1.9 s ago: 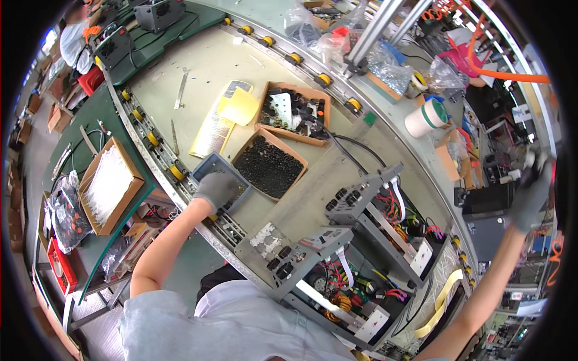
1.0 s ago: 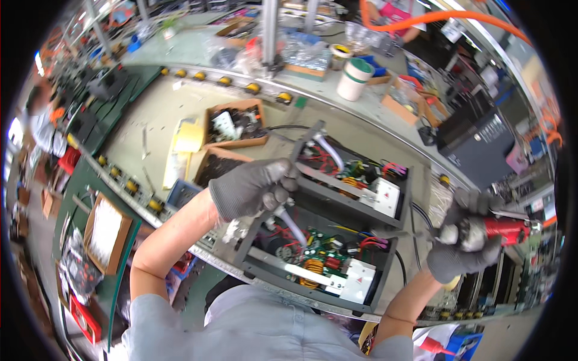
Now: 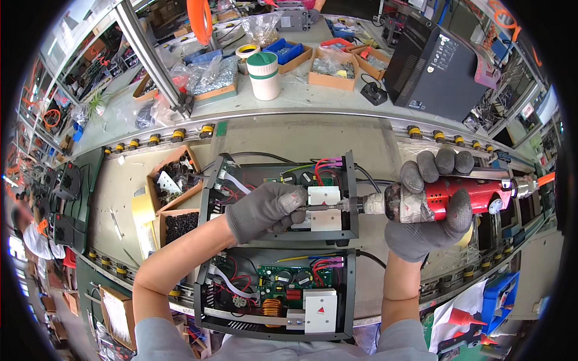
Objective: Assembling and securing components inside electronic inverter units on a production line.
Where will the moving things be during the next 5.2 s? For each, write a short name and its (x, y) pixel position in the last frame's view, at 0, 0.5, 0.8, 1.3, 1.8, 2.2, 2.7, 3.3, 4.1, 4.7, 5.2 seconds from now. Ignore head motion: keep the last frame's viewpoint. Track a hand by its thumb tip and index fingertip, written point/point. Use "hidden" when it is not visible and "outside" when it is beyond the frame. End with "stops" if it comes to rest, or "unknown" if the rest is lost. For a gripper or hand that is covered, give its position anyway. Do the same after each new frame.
red pneumatic screwdriver: (446, 199) (446, 200) (444, 204) (462, 184) (440, 180) (436, 174) (413, 152) (411, 155) (402, 148) (380, 122) (363, 119)
left hand: (305, 194)/(302, 219) (300, 194)/(298, 215) (310, 189)/(305, 208) (313, 155)/(309, 152) (311, 168)/(311, 163) (301, 164)/(295, 163) (315, 165)/(312, 170) (315, 166)/(314, 175) (319, 165)/(321, 172) (319, 166)/(317, 175) (318, 172)/(312, 179)
right hand: (461, 205)/(463, 164) (458, 214)/(472, 167) (450, 219)/(465, 173) (477, 185)/(482, 146) (442, 182)/(454, 148) (437, 173)/(447, 141) (389, 151)/(402, 124) (381, 152)/(393, 127) (357, 156)/(374, 122) (331, 139)/(340, 108) (325, 135)/(333, 112)

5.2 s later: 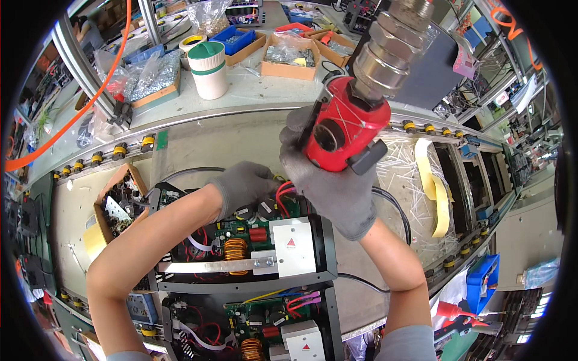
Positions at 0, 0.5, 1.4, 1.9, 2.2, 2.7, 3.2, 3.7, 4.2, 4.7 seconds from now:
red pneumatic screwdriver: (343, 128) (323, 113) outside outside outside outside outside (430, 360) (440, 340) (435, 338)
gray inverter unit: (246, 231) (246, 231) (246, 231) (246, 231) (246, 231) (246, 231) (246, 231) (246, 231) (229, 217) (223, 212)
left hand: (279, 183)/(273, 192) (272, 178)/(270, 183) (263, 331)/(284, 314) (255, 331)/(272, 322) (264, 337)/(278, 317) (257, 341)/(276, 328) (259, 329)/(273, 323) (257, 320)/(270, 308) (215, 246)/(222, 233) (257, 291)/(257, 286)
right hand: (290, 152)/(300, 119) (274, 145)/(284, 110) outside/(486, 337) outside/(477, 335) outside/(480, 339) outside/(475, 335) outside/(463, 343) outside/(461, 330) (445, 349)/(472, 308) (439, 347)/(464, 307)

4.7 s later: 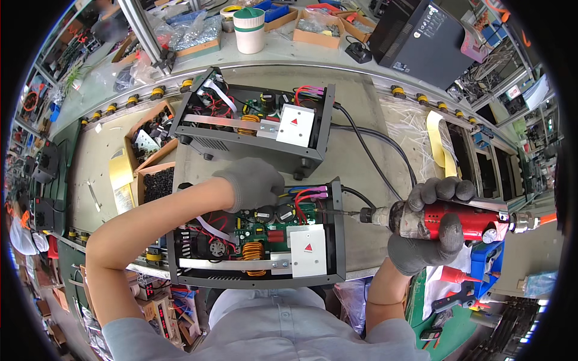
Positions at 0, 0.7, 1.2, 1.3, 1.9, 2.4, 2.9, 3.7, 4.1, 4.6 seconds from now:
red pneumatic screwdriver: (444, 222) (426, 198) (419, 199) (418, 200) (405, 181) (391, 171) (373, 158) (359, 181) (362, 176) (487, 145)
left hand: (273, 197)/(273, 196) (287, 187)/(284, 182) (292, 196)/(286, 187) (300, 193)/(290, 190) (302, 198)/(294, 192) (300, 195)/(292, 190) (301, 195)/(297, 182) (290, 194)/(296, 190) (291, 194)/(298, 188) (189, 124)/(189, 107)
right hand: (450, 229)/(466, 189) (405, 204)/(418, 165) (384, 193)/(404, 162) (402, 193)/(409, 162) (344, 189)/(364, 150) (326, 178)/(342, 145) (316, 170)/(318, 145) (296, 190)/(310, 168) (306, 188)/(324, 155) (449, 153)/(454, 101)

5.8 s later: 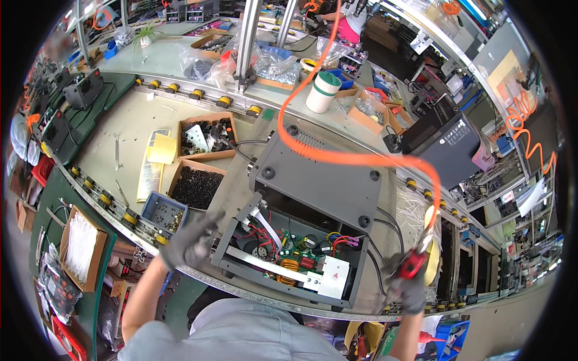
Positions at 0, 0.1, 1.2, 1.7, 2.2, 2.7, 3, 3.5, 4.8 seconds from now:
red pneumatic screwdriver: (411, 266) (377, 288) (428, 290) (432, 287) (468, 258) (471, 229) (472, 228) (462, 200) (436, 157)
gray inverter unit: (291, 253) (290, 253) (299, 264) stops
left hand: (213, 245)/(220, 213) (225, 277)/(224, 235) (199, 191)/(202, 186) (186, 178)/(194, 177) (264, 170)/(281, 179) (342, 193)/(340, 212) (349, 191)/(347, 208) (335, 168)/(340, 172) (333, 166)/(337, 170)
right hand: (392, 279)/(395, 255) (360, 306)/(365, 282) (444, 289)/(439, 266) (438, 289)/(440, 255) (475, 265)/(478, 225) (472, 232)/(478, 194) (472, 235)/(476, 195) (444, 194)/(456, 171) (403, 159)/(414, 143)

